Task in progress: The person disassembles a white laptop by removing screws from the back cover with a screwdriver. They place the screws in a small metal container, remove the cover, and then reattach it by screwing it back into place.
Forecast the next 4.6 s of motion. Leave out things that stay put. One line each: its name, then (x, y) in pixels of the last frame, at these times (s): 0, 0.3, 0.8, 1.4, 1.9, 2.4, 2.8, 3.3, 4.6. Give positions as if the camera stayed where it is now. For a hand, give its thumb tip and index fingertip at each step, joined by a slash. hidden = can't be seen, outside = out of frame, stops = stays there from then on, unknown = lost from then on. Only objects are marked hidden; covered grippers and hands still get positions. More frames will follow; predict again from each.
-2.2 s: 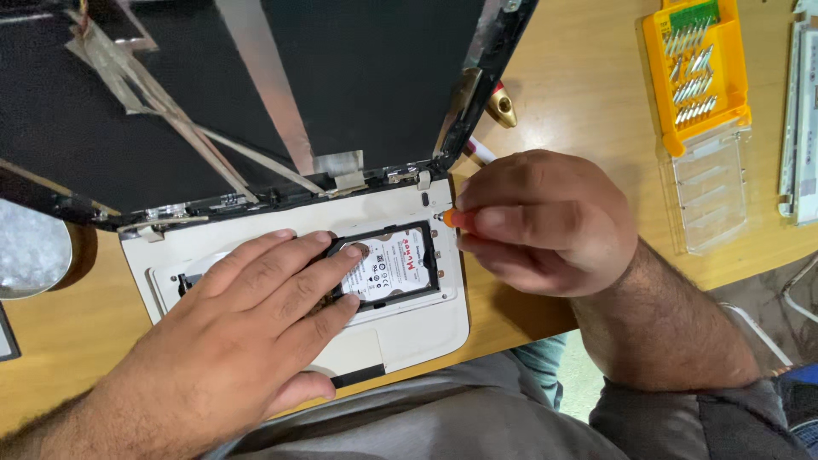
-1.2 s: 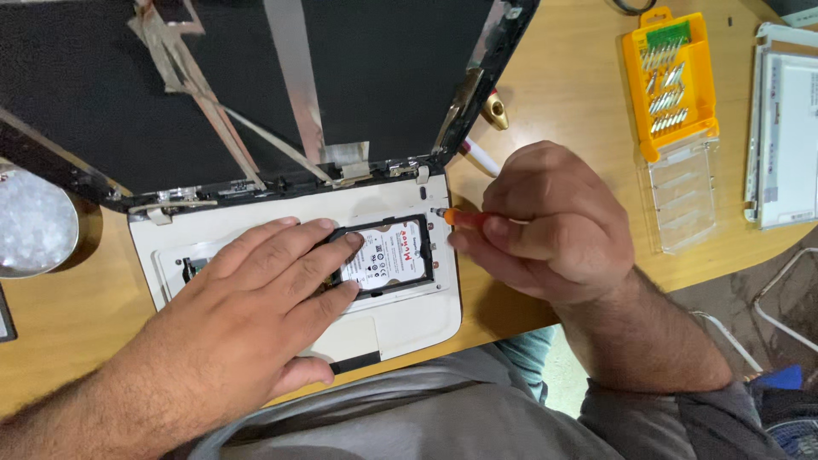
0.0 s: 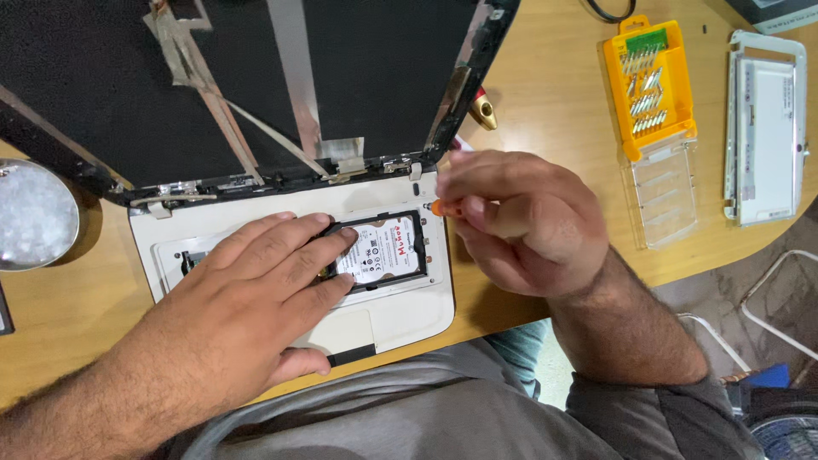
red and orange screwdriver: (454, 208) (452, 210) (449, 219) (458, 218) (491, 194) (515, 204) (516, 279) (419, 288) (424, 316)
small round metal container: (31, 213) (31, 213) (31, 213) (31, 213) (5, 210) (109, 283) (360, 278) (342, 291) (349, 301)
left hand: (332, 369)/(340, 283) (330, 369)/(340, 283) (323, 375)/(341, 285) (322, 377)/(338, 296) (75, 306)/outside (117, 397)/(72, 215) (355, 358)/(361, 222) (335, 374)/(323, 204) (334, 383)/(333, 214)
right hand: (458, 211)/(484, 228) (441, 220)/(482, 227) (437, 241)/(471, 239) (449, 230)/(471, 217) (509, 183)/(544, 170) (540, 191)/(565, 176) (461, 276)/(516, 261) (385, 310)/(372, 281) (447, 358)/(467, 327)

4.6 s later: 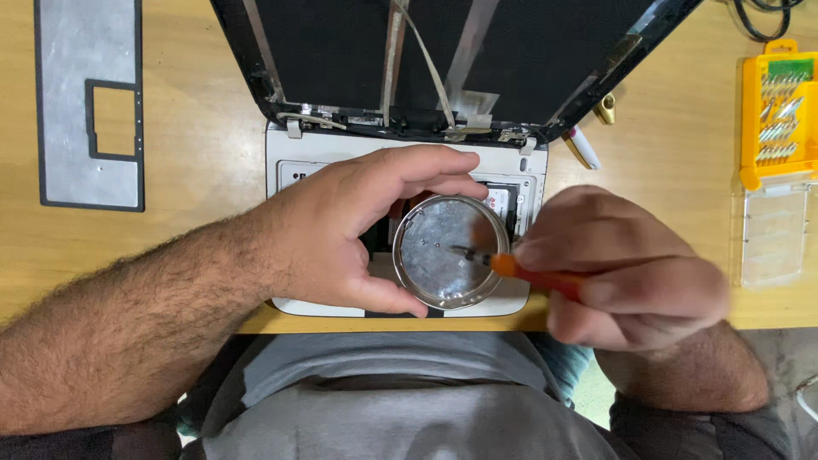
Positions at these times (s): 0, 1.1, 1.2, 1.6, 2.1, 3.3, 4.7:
red and orange screwdriver: (537, 275) (501, 253) (489, 255) (482, 238) (462, 249) (507, 245) (492, 262)
small round metal container: (450, 252) (438, 237) (437, 234) (434, 236) stops
left hand: (422, 324)/(466, 160) (414, 303)/(466, 175) (411, 302)/(462, 174) (407, 306)/(457, 186) (412, 289)/(456, 170) (434, 238)/(429, 240) (430, 240)/(428, 241)
right hand: (550, 321)/(587, 292) (513, 300)/(526, 271) (488, 287)/(510, 262) (483, 259)/(495, 232) (463, 272)/(470, 250) (535, 270)/(567, 237) (494, 310)/(517, 277)

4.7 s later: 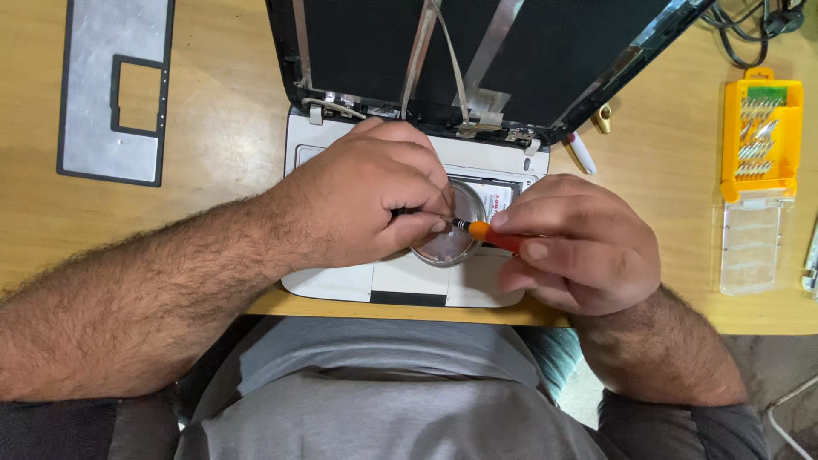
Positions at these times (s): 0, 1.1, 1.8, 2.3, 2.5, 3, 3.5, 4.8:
red and orange screwdriver: (505, 239) (607, 260) (576, 266) (563, 262) (564, 263) (574, 261) (573, 279) (570, 267)
left hand: (442, 222)/(440, 224) (408, 277)/(435, 230) (426, 267)/(475, 190) (422, 284)/(481, 181) (458, 334)/(516, 284) (475, 321)/(515, 277) (480, 319)/(515, 282) (476, 320)/(504, 285)
right hand: (504, 285)/(528, 252) (633, 295)/(707, 266) (579, 274)/(606, 258) (555, 270)/(582, 263) (565, 281)/(578, 266) (558, 288)/(602, 279) (584, 290)/(587, 294) (550, 291)/(602, 290)

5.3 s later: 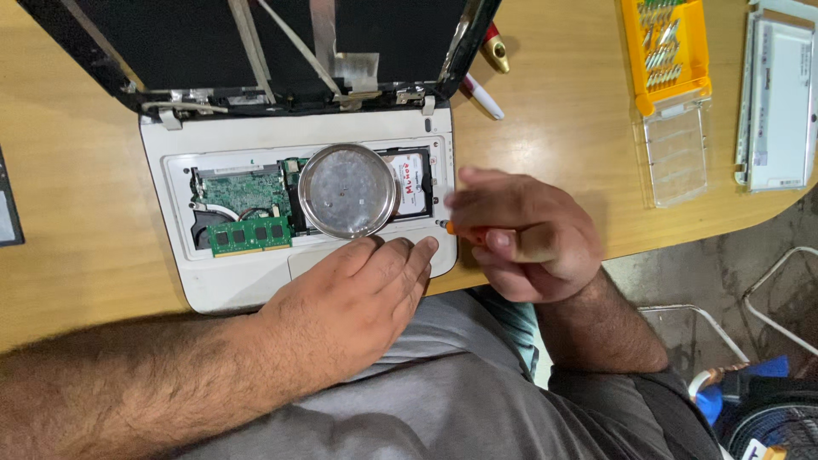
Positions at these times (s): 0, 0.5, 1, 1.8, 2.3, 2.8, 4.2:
red and orange screwdriver: (473, 234) (472, 234) (466, 250) (491, 258) (350, 225) (379, 226) (384, 258)
small round metal container: (348, 192) (348, 192) (348, 192) (344, 198) (250, 191) hidden hidden
left hand: (405, 302)/(430, 265) (406, 302)/(428, 269) (400, 307)/(420, 272) (347, 252)/(376, 175) (292, 267)/(294, 170) (337, 246)/(327, 218) (342, 242)/(321, 238)
right hand: (486, 258)/(496, 249) (473, 244)/(502, 249) (462, 286)/(489, 266) (518, 276)/(560, 262) (382, 241)/(389, 216) (418, 249)/(479, 218) (424, 296)/(450, 278)

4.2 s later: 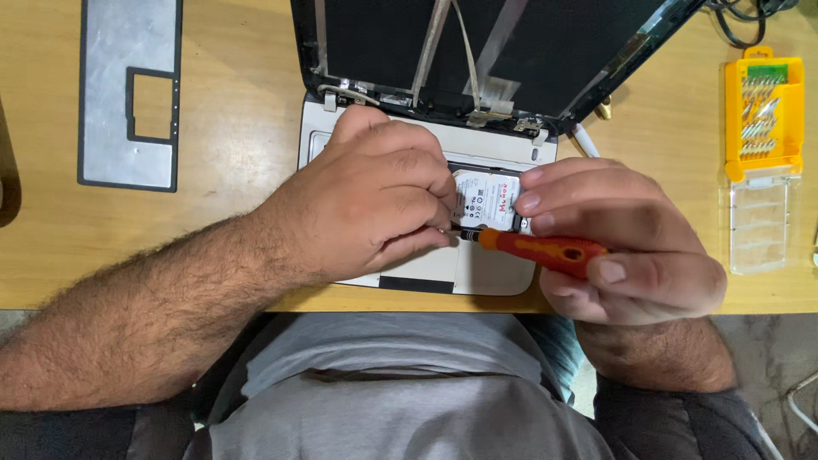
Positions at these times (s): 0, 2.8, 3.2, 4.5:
red and orange screwdriver: (530, 248) (442, 230) stops
right hand: (557, 288)/(602, 272) (438, 246)/(452, 239) (432, 269)/(466, 237) (428, 252)/(455, 235)

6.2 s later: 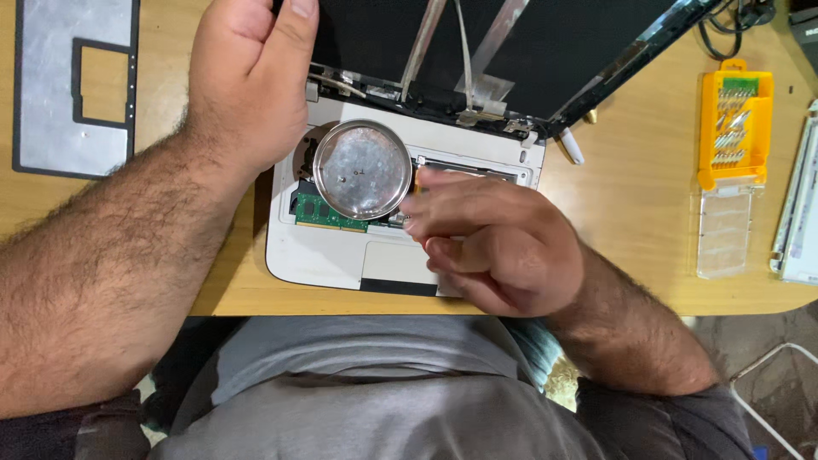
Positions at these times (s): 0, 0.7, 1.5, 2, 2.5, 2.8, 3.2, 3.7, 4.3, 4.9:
red and orange screwdriver: (428, 243) (424, 236) (441, 234) (508, 198) (512, 190) (485, 203) (468, 203) (510, 199) (541, 201) (539, 212)
small round metal container: (362, 170) (362, 170) (362, 170) (362, 170) (372, 172) (394, 185) (401, 191) (349, 166) (211, 37) (202, 27)
left hand: outside outside/(317, 13) outside (369, 224)/(378, 64) (355, 230)/(406, 111) (374, 239)/(428, 134) (377, 243)/(432, 139) (334, 228)/(382, 123) (222, 121)/outside (424, 231)/(434, 198)
right hand: (430, 264)/(462, 262) (423, 261)/(441, 250) (444, 250)/(463, 236) (514, 225)/(556, 215) (519, 220)/(566, 211) (492, 238)/(529, 227) (471, 235)/(508, 221) (529, 225)/(578, 211) (561, 215)/(640, 210) (559, 234)/(645, 225)

